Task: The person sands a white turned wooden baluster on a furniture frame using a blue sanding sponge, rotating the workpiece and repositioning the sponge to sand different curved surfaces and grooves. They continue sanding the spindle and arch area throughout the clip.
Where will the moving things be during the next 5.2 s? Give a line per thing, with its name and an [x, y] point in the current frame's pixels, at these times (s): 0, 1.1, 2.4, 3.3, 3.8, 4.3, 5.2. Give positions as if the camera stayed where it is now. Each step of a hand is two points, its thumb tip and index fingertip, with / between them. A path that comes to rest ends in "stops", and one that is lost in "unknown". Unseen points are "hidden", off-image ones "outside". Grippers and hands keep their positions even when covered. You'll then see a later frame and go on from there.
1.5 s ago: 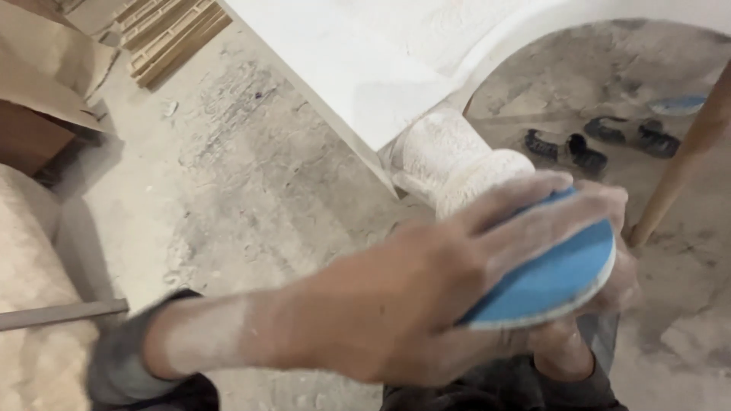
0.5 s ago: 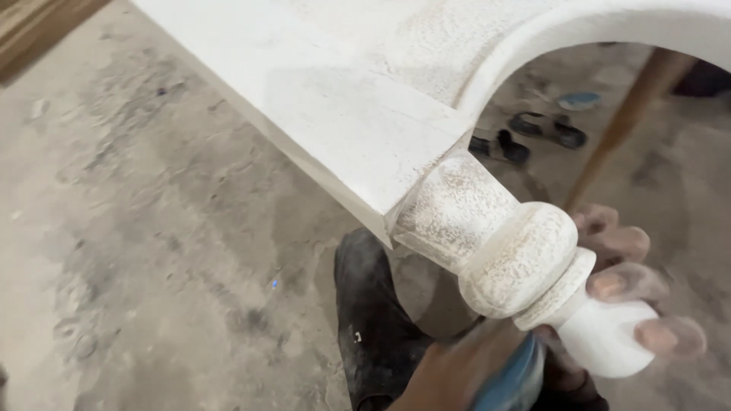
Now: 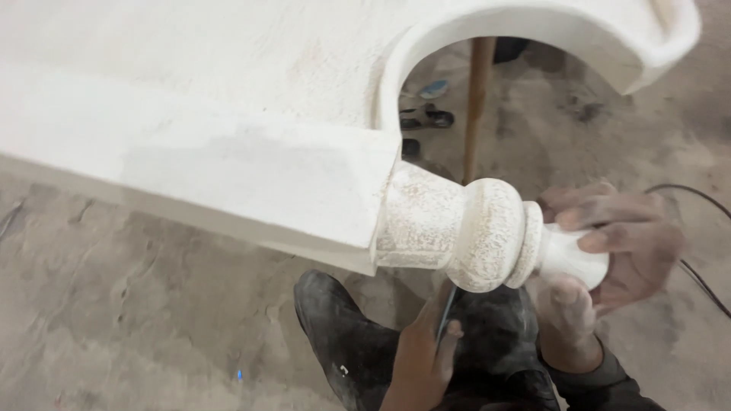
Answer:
blue sanding pad: [447, 313] hidden [557, 360] [547, 275] [542, 321] [543, 238] [682, 347]
right hand: [566, 275]/[600, 233] [550, 288]/[543, 265] [564, 353]/[567, 339] [549, 330]/[556, 307] [552, 341]/[556, 341] [528, 300]/[553, 304] unknown

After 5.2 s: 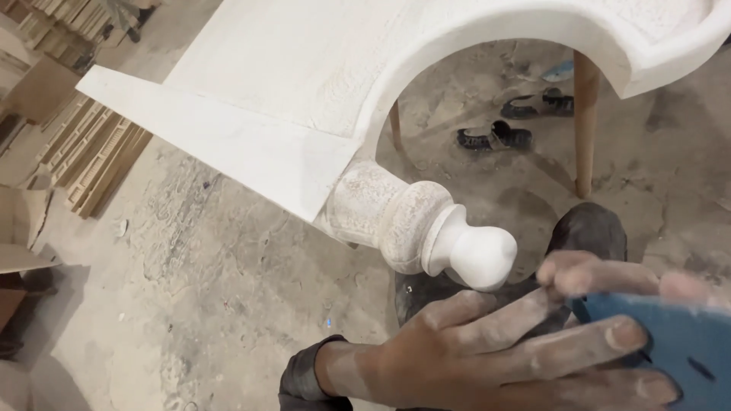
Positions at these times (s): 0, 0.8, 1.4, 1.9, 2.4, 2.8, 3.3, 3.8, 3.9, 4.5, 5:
blue sanding pad: [668, 348] [441, 188] [484, 211] [459, 174] [424, 188] [467, 192] [399, 173] [503, 245] [530, 247] [607, 247] [593, 291]
left hand: outside [323, 102]/[351, 79] [321, 95]/[343, 87] [340, 92]/[357, 87] [304, 131]/[333, 110] [310, 161]/[332, 123] [322, 189]/[319, 126] [318, 196]/[326, 137] [320, 205]/[334, 137] [426, 288]/[395, 250] [484, 308]/[482, 280]

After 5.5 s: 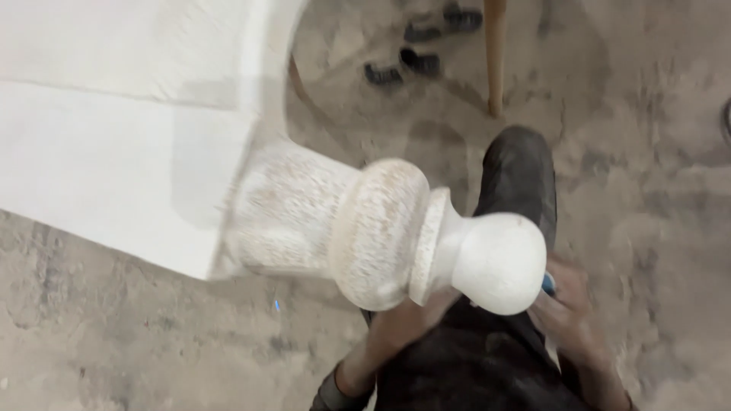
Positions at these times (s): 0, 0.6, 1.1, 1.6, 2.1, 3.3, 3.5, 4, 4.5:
blue sanding pad: [548, 283] [505, 252] [493, 244] [485, 243] [485, 240] [506, 234] [521, 230] [525, 228] [489, 231]
left hand: [457, 295]/[456, 265] [483, 248]/[477, 228] [472, 233]/[469, 219] [464, 229]/[461, 215] [482, 241]/[481, 219] [371, 377]/[356, 346] outside/[319, 376] [436, 234]/[356, 137] [472, 171]/[362, 120]
right hand: [521, 281]/[510, 275] [480, 274]/[508, 215] [478, 263]/[499, 213] [480, 265]/[490, 218] [489, 264]/[496, 231] [522, 239]/[511, 224] [551, 237]/[520, 223] [564, 224]/[533, 202] [538, 210]/[521, 175]

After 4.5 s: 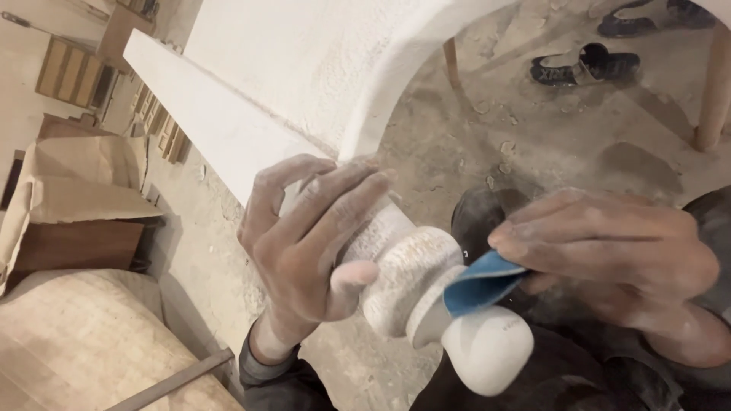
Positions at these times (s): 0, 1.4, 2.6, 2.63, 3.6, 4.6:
blue sanding pad: [484, 283] [499, 294] [464, 310] [475, 303] [421, 389] [384, 327]
left hand: [375, 263]/[384, 173] [333, 280]/[354, 175] [319, 312]/[348, 191] [317, 314]/[347, 192] [314, 341]/[327, 213] [276, 328]/[299, 239]
right hand: [553, 280]/[524, 247] [520, 293]/[493, 271] [565, 297]/[515, 245] [573, 310]/[523, 251] [439, 404]/[450, 366] [375, 366]/[414, 372]

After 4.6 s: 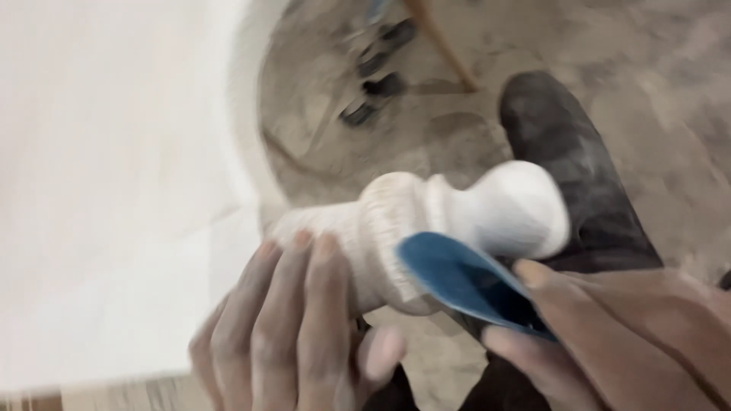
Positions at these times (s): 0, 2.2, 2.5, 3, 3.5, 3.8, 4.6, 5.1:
blue sanding pad: [471, 283] [534, 287] [542, 279] [483, 139] [525, 91] [534, 98] [475, 107] [482, 127]
right hand: [498, 334]/[538, 274] [532, 293]/[560, 279] [526, 238]/[558, 242] [493, 163]/[495, 119] [529, 111]/[524, 59] [561, 153]/[559, 115] [472, 180]/[482, 167] [482, 126]/[485, 109]

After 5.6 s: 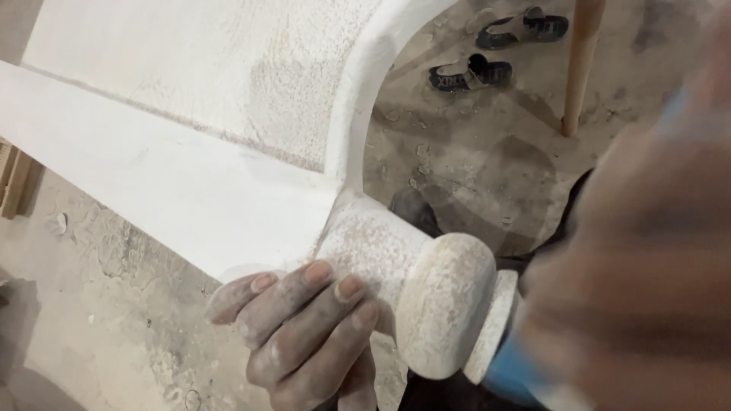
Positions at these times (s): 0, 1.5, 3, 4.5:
blue sanding pad: [523, 363] [541, 242] hidden [455, 346]
left hand: [363, 297]/[374, 295] [362, 300]/[370, 303] outside/[376, 310] outside/[385, 301]
right hand: [607, 312]/[580, 271] [528, 267]/[523, 231] [464, 283]/[465, 261] [452, 353]/[462, 279]

